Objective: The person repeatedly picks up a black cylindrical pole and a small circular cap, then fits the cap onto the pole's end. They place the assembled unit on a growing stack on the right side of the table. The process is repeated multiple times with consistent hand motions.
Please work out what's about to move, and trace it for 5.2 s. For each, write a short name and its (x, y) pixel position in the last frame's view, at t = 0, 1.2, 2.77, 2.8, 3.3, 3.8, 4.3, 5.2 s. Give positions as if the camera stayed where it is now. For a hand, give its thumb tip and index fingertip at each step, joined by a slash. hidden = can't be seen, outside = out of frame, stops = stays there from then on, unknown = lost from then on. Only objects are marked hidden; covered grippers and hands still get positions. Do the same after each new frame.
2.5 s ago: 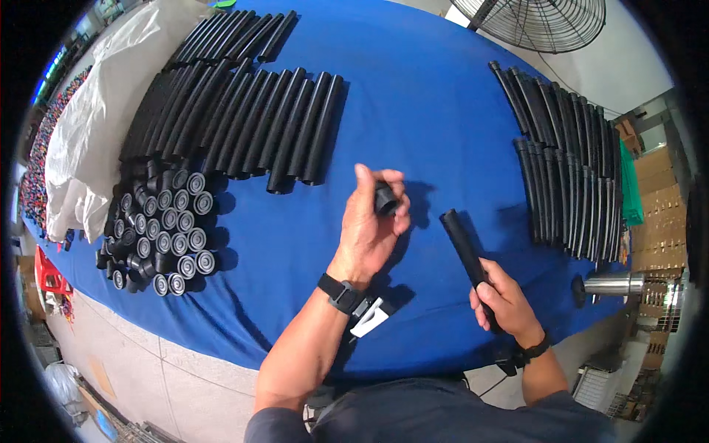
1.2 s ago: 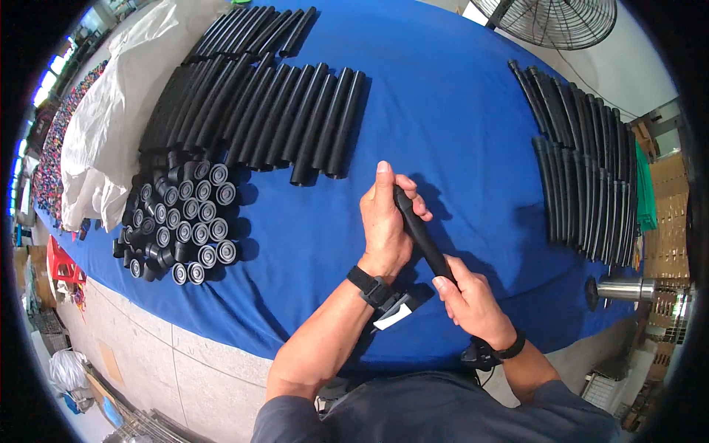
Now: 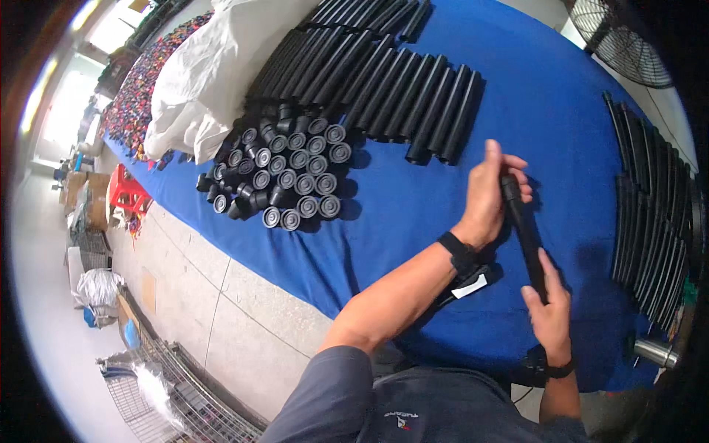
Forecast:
black cylindrical pole: (528, 244) (533, 265) (529, 253) (530, 258) (529, 253) (531, 262) (530, 251) (527, 250)
small black circular cap: (508, 183) (511, 199) (507, 185) (508, 185) (507, 188) (500, 184) (506, 187) (507, 189)
left hand: (489, 139)/(521, 165) (525, 170)/(519, 194) (527, 183)/(519, 189) (527, 184)/(519, 189) (524, 183)/(517, 191) (524, 180)/(518, 189) (526, 182)/(521, 190) (526, 187)/(519, 196)
right hand: (530, 287)/(543, 248) (538, 296)/(519, 285) (535, 294)/(524, 283) (537, 294)/(522, 285) (528, 296)/(523, 280) (545, 287)/(526, 290) (536, 289)/(531, 284) (537, 287)/(526, 281)

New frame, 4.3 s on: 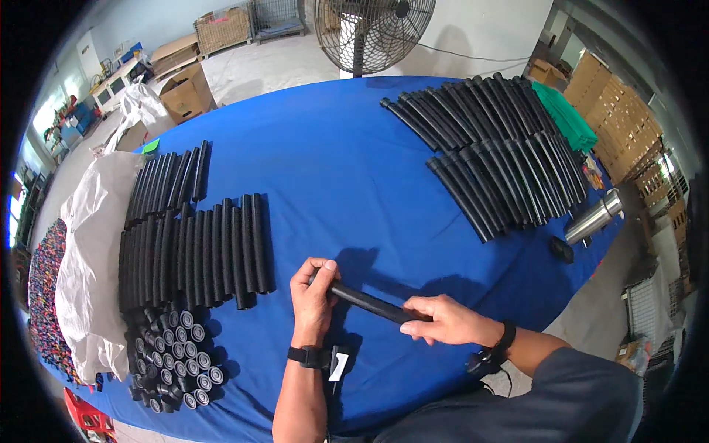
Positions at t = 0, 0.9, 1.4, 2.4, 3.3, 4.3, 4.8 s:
black cylindrical pole: (374, 306) (372, 307) (380, 313) (447, 116) hidden hidden hidden
small black circular cap: (317, 278) (319, 279) (321, 281) (426, 92) hidden hidden hidden
black cylindrical pole: (261, 243) (261, 243) (261, 243) (261, 243) (261, 243) (284, 233) (376, 256)
left hand: (329, 261)/(332, 270) (333, 264)/(334, 275) (335, 267)/(337, 272) (354, 276)/(357, 263) (355, 267)/(359, 259) (298, 279)/(285, 253) (350, 317)/(337, 305)
right hand: (403, 326)/(402, 322) (401, 325)/(397, 323) (406, 334)/(407, 321) (448, 128)/(456, 122) (402, 227)/(388, 227) (397, 229)/(375, 229) (380, 258)/(364, 259)

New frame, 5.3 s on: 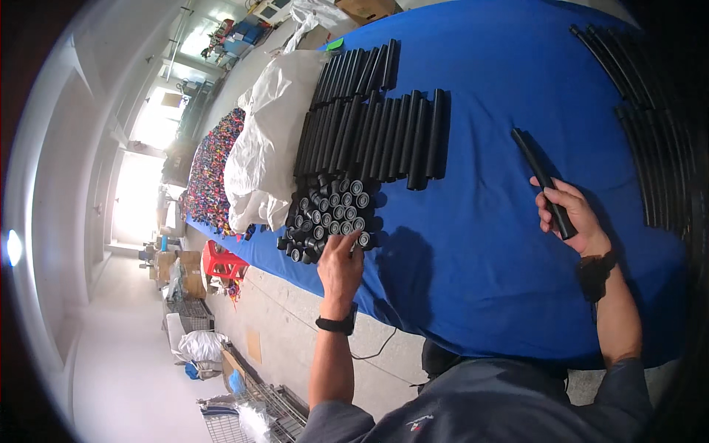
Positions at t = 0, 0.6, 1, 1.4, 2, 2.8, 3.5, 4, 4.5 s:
black cylindrical pole: (545, 183) (547, 181) (545, 180) (547, 183) (538, 214) (541, 249) (536, 226) (571, 212) (562, 205)
small black circular cap: (362, 239) (416, 225) (489, 166) (517, 190) (498, 211) (505, 233) hidden hidden hidden
left hand: (356, 247)/(358, 233) (417, 239)/(409, 211) (472, 165)/(485, 149) (525, 190)/(528, 170) (508, 191)/(526, 163) (507, 262)/(542, 237) (498, 222)/(518, 200) (532, 243)/(547, 202) (539, 230)/(555, 193)
right hand: (547, 187)/(534, 181) (550, 185)/(537, 179) (548, 187)/(534, 181) (555, 190)/(543, 183) (555, 246)/(553, 218) (563, 269)/(565, 239) (544, 248)/(552, 230) (576, 200)/(567, 203) (577, 197)/(566, 196)

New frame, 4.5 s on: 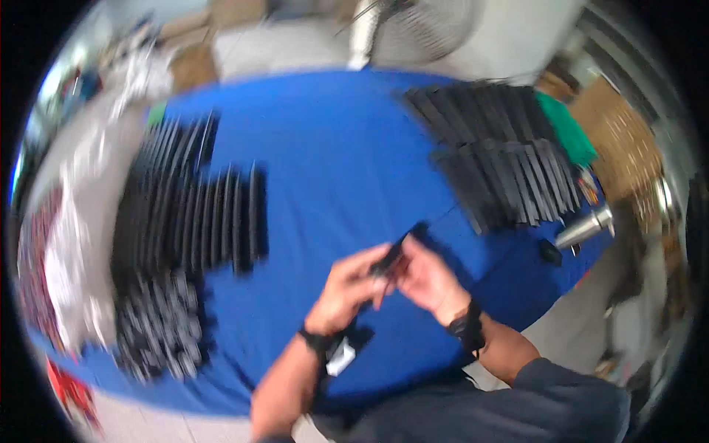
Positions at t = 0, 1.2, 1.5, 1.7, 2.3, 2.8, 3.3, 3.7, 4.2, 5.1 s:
black cylindrical pole: (394, 254) (402, 287) (405, 287) (407, 285) (426, 265) (359, 294) (358, 301) (347, 297) (361, 310) (379, 296)
small black circular cap: hidden (357, 292) (356, 296) (356, 293) (337, 262) (305, 254) (306, 260) (302, 262) (306, 270) (320, 257)
left hand: (381, 285)/(385, 246) (382, 304)/(395, 268) (382, 310)/(396, 275) (377, 299)/(391, 265) (321, 242)/(342, 248) (269, 242)/(309, 233) (283, 235)/(306, 248) (286, 242)/(306, 255) (291, 240)/(309, 251) (346, 247)/(339, 256)
right hand: (403, 241)/(392, 245) (415, 301)/(413, 277) (420, 298)/(422, 275) (419, 293)/(421, 275) (431, 284)/(431, 272) (387, 310)/(382, 316) (377, 315)/(366, 308) (371, 318)/(358, 298) (381, 333)/(364, 318) (402, 317)/(386, 297)

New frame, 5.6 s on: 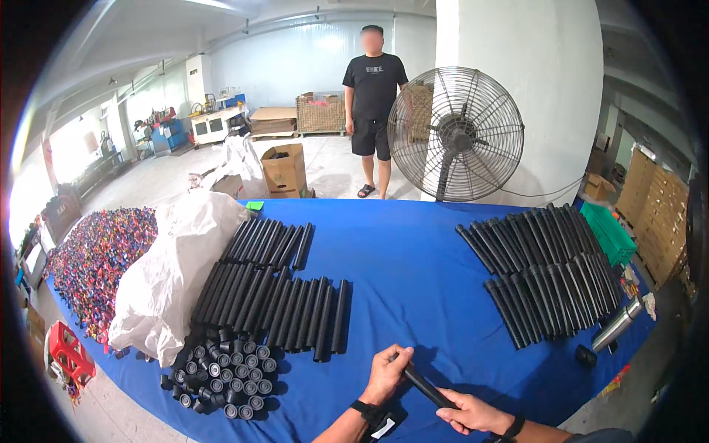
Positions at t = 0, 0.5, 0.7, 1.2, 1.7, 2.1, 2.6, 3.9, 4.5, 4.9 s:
black cylindrical pole: (432, 392) (431, 392) (430, 390) (434, 390) (434, 391) (443, 388) (441, 381) stops
left hand: (411, 348)/(409, 361) (407, 346)/(406, 353) (407, 347)/(406, 353) (408, 345)/(407, 351) (412, 347)/(410, 351) (425, 353)/(422, 354) (425, 352)/(416, 357) stops
right hand: (439, 415)/(431, 392) (448, 404)/(434, 396) (446, 409)/(431, 406) (449, 405)/(431, 405) (449, 403)/(431, 403) (461, 390)/(445, 400) (463, 388)/(448, 389) (457, 395)/(440, 400) (453, 398)/(441, 401) (454, 401)/(448, 402)

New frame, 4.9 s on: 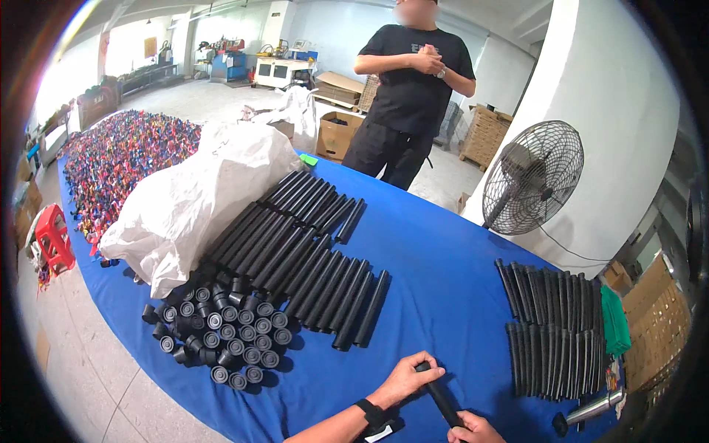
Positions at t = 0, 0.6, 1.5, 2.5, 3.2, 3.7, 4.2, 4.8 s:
black cylindrical pole: (444, 405) (445, 406) (444, 411) (442, 412) (447, 388) (448, 389) (438, 394) (437, 398)
small black circular cap: (422, 367) (422, 367) (421, 367) (423, 367) (422, 342) (420, 344) (415, 352) (420, 352)
left hand: (443, 368)/(434, 372) (444, 369)/(435, 370) (440, 370)/(435, 367) (432, 380)/(432, 359) (416, 349)/(420, 334) (420, 351)/(422, 335) (421, 359)/(419, 342) (422, 361)/(423, 341)
right hand: (455, 427)/(445, 426) (460, 426)/(445, 425) (456, 427)/(442, 427) (449, 430)/(435, 427) (461, 424)/(466, 401) (462, 424)/(472, 401) (443, 430)/(459, 400) (444, 430)/(439, 412)

